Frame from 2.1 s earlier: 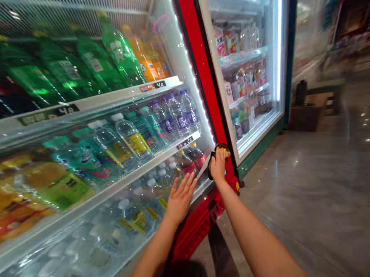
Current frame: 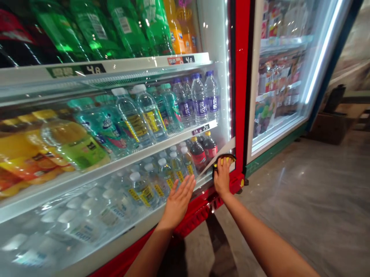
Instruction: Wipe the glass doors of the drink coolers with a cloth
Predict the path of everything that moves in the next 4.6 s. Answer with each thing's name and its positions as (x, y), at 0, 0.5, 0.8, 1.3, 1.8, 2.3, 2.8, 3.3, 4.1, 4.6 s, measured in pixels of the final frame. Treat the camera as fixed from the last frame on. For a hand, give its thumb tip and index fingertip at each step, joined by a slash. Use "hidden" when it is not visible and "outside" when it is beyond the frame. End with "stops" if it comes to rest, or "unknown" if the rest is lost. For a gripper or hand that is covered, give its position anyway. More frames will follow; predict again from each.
yellow cloth with black trim: (224, 162) (216, 165) (215, 172) (206, 182) (194, 196) (172, 206) (152, 210) (139, 214) (138, 239) (106, 263)
left hand: (187, 197)/(196, 182) (166, 209)/(178, 193) (149, 219)/(163, 201) (136, 230)/(152, 209) (130, 237)/(147, 216) (117, 247)/(132, 228) (91, 267)/(111, 243) outside/(88, 257) outside/(69, 274) outside
right hand: (216, 171)/(218, 158) (209, 176)/(206, 163) (213, 185)/(203, 176) (205, 193)/(192, 193) (190, 207)/(175, 213) (167, 223)/(151, 226) (149, 228)/(129, 231) (137, 233)/(115, 236) (134, 263)/(116, 271) outside

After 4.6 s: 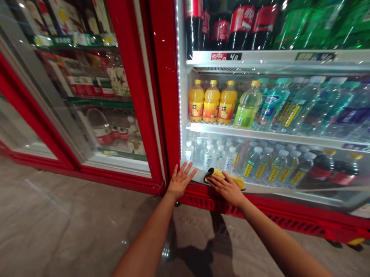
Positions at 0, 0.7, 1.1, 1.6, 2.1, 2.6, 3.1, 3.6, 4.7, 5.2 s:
yellow cloth with black trim: (223, 177) (212, 163) (196, 163) (186, 160) (188, 180) (202, 186) (234, 190) (271, 197) (326, 191) (364, 204)
left hand: (182, 180)/(197, 170) (172, 183)/(180, 167) (169, 186)/(176, 171) (165, 190)/(171, 174) (163, 195)/(168, 179) (171, 195)/(180, 181) (193, 194)/(203, 185) (209, 193)/(221, 186) (248, 193)/(265, 190) (254, 190)/(272, 185)
right hand: (216, 187)/(207, 181) (205, 174)/(194, 167) (190, 173)/(178, 168) (180, 172)/(168, 164) (181, 191)/(171, 184) (198, 199)/(189, 194) (228, 201)/(216, 198) (266, 207)/(253, 207) (309, 199)/(314, 185) (361, 200)/outside

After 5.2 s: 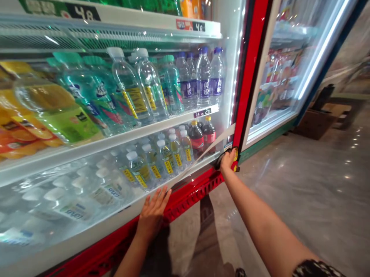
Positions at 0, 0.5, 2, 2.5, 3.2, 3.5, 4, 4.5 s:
yellow cloth with black trim: (229, 155) (231, 157) (112, 223) outside outside outside outside hidden
left hand: (160, 207)/(171, 191) (161, 206)/(170, 192) outside/(52, 272) outside outside outside outside outside
right hand: (227, 153)/(233, 142) (224, 149)/(227, 142) (109, 243)/(78, 250) outside outside outside outside unknown

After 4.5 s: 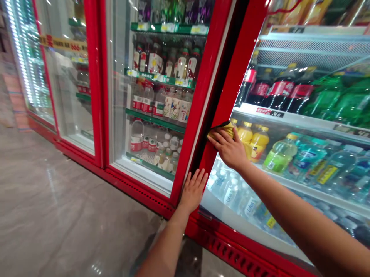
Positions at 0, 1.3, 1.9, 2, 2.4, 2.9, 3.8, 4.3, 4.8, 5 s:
yellow cloth with black trim: (224, 131) (212, 195) (222, 155) (225, 135) (242, 82) outside outside outside outside outside
red-framed glass cooler door with round logo: (301, 138) (301, 138) (301, 138) (301, 138) (301, 138) (301, 138) (301, 138) (301, 138) (301, 138) outside
left hand: (200, 188)/(207, 174) (185, 203)/(192, 185) (199, 186)/(202, 169) (207, 174)/(207, 158) (223, 124)/(224, 103) (245, 55)/(247, 22) outside outside unknown
right hand: (218, 145)/(209, 137) (203, 207)/(194, 199) (213, 167)/(204, 158) (217, 149)/(208, 141) (228, 95)/(219, 89) (250, 4)/(238, 2) outside outside outside outside

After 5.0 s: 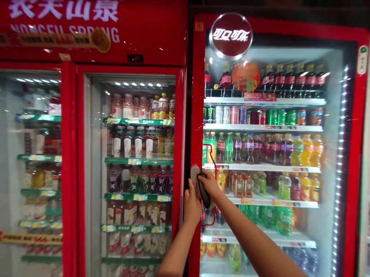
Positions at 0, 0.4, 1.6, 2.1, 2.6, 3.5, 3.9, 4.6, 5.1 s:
yellow cloth with black trim: (203, 189) (252, 260) hidden hidden hidden hidden hidden hidden hidden
red-framed glass cooler door with round logo: (275, 173) (292, 195) outside hidden hidden outside outside stops
left hand: (196, 196)/(189, 181) (207, 202)/(199, 177) unknown
right hand: (199, 177)/(198, 177) (231, 221)/(225, 217) unknown

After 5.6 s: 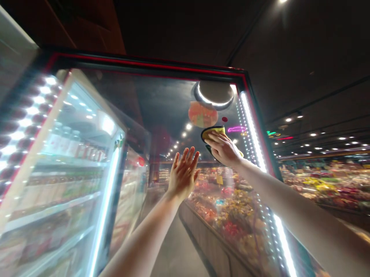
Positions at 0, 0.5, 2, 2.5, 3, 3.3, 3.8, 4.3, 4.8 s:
yellow cloth with black trim: (215, 136) (202, 131) (207, 128) (196, 129) (189, 129) (149, 135) (132, 130) (164, 128) (131, 137)
left hand: (196, 169)/(200, 152) (158, 171)/(162, 152) (147, 172)/(144, 154) (147, 174)/(144, 155) (136, 181)/(139, 161) (102, 183)/(102, 163) (92, 191)/(85, 172) (92, 193)/(82, 174) (93, 194)/(88, 174)
right hand: (214, 144)/(206, 138) (196, 142)/(193, 132) (196, 131)/(194, 122) (185, 134)/(183, 125) (179, 137)/(176, 128) (146, 146)/(139, 139) (122, 141)/(118, 131) (154, 130)/(155, 121) (122, 146)/(118, 139)

